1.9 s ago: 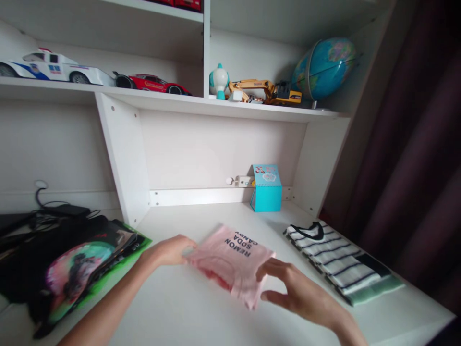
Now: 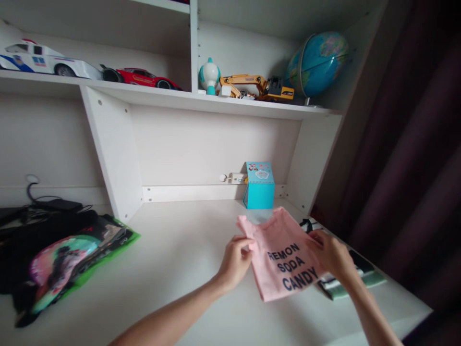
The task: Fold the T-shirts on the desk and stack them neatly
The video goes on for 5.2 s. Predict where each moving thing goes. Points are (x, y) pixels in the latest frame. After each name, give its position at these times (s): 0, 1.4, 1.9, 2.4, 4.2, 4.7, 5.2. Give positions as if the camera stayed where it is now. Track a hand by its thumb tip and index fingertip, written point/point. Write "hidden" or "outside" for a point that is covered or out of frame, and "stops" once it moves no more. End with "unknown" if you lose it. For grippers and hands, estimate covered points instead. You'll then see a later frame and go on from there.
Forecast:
pink T-shirt with black lettering: (281, 255) (326, 249) (318, 252) stops
green T-shirt with beer mug print: (104, 260) (104, 260) (104, 260) (104, 260) (187, 264) (183, 272) (178, 283)
dark T-shirt bundle with colorful prints: (58, 258) (58, 258) (58, 258) (83, 236) (66, 256) stops
left hand: (249, 254)/(257, 244) (275, 277)/(277, 273) (169, 238)/(170, 244) (127, 223)/(128, 225) (212, 317)/(244, 335) unknown
right hand: (309, 240)/(309, 241) (316, 263)/(309, 254) (297, 256)/(296, 252) (256, 262)/(254, 267) (226, 329)/(208, 298) unknown

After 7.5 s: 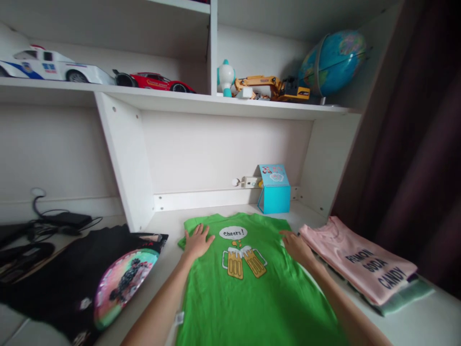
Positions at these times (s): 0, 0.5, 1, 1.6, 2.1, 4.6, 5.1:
green T-shirt with beer mug print: (249, 284) (244, 277) (245, 280) (246, 279) (246, 278) (260, 288) (259, 289)
left hand: (214, 235)/(208, 227) (214, 236)/(210, 227) (198, 229)/(193, 224) unknown
right hand: (281, 239)/(281, 235) (276, 228)/(276, 226) (233, 244)/(232, 232) stops

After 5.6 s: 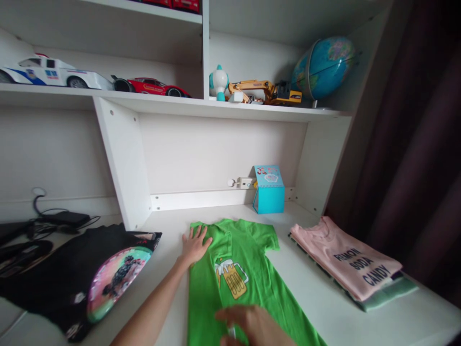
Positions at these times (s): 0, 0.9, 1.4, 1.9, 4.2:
green T-shirt with beer mug print: (241, 283) (238, 277) (240, 279) (238, 284) (226, 282)
left hand: (211, 238)/(206, 227) (209, 236)/(204, 226) (210, 237)/(204, 227) (192, 226)/(196, 223) (238, 227)/(231, 217)
right hand: (225, 328)/(213, 310) (219, 234)/(220, 228) (269, 234)/(274, 231) (250, 220)/(254, 218) (234, 330)/(237, 295)

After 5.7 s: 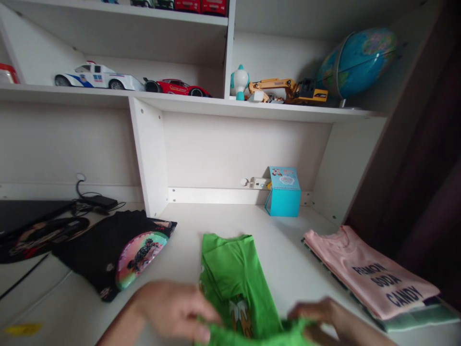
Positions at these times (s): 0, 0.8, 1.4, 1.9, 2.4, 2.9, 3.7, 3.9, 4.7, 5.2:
green T-shirt with beer mug print: (238, 293) (232, 267) (241, 211) (233, 262) (232, 273) (239, 272) (282, 277) (321, 270) (388, 268) (356, 269)
left hand: (202, 344)/(199, 344) (209, 241)/(204, 237) (219, 205)/(218, 205) (204, 232)/(213, 219) (213, 232)/(217, 223) (232, 240)/(226, 229) (243, 268)/(242, 254) (275, 262)/(279, 252) (355, 285)/(344, 260) (236, 245)/(237, 244)
right hand: (298, 312)/(288, 305) (246, 237)/(248, 236) (277, 210)/(281, 207) (263, 272)/(250, 257) (248, 280)/(248, 263) (247, 266)/(253, 250) (291, 261)/(283, 250) (326, 253)/(316, 247) unknown

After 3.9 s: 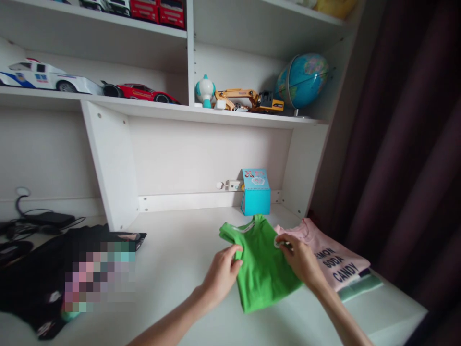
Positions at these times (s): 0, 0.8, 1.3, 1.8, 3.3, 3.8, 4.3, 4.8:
green T-shirt with beer mug print: (261, 263) (319, 252) (294, 258) stops
dark T-shirt bundle with colorful prints: (65, 272) (65, 272) (65, 272) (56, 278) (113, 291) (101, 295) (65, 281) (40, 294)
black T-shirt with white print: hidden hidden hidden hidden (100, 261) (96, 262) (99, 207) (159, 338)
left hand: (239, 262)/(243, 252) (309, 272)/(302, 251) (206, 251)/(208, 249) (139, 239)/(141, 242) (103, 312)/(113, 308) (128, 300)/(141, 295) (71, 301)/(75, 303) (185, 273)/(206, 243)

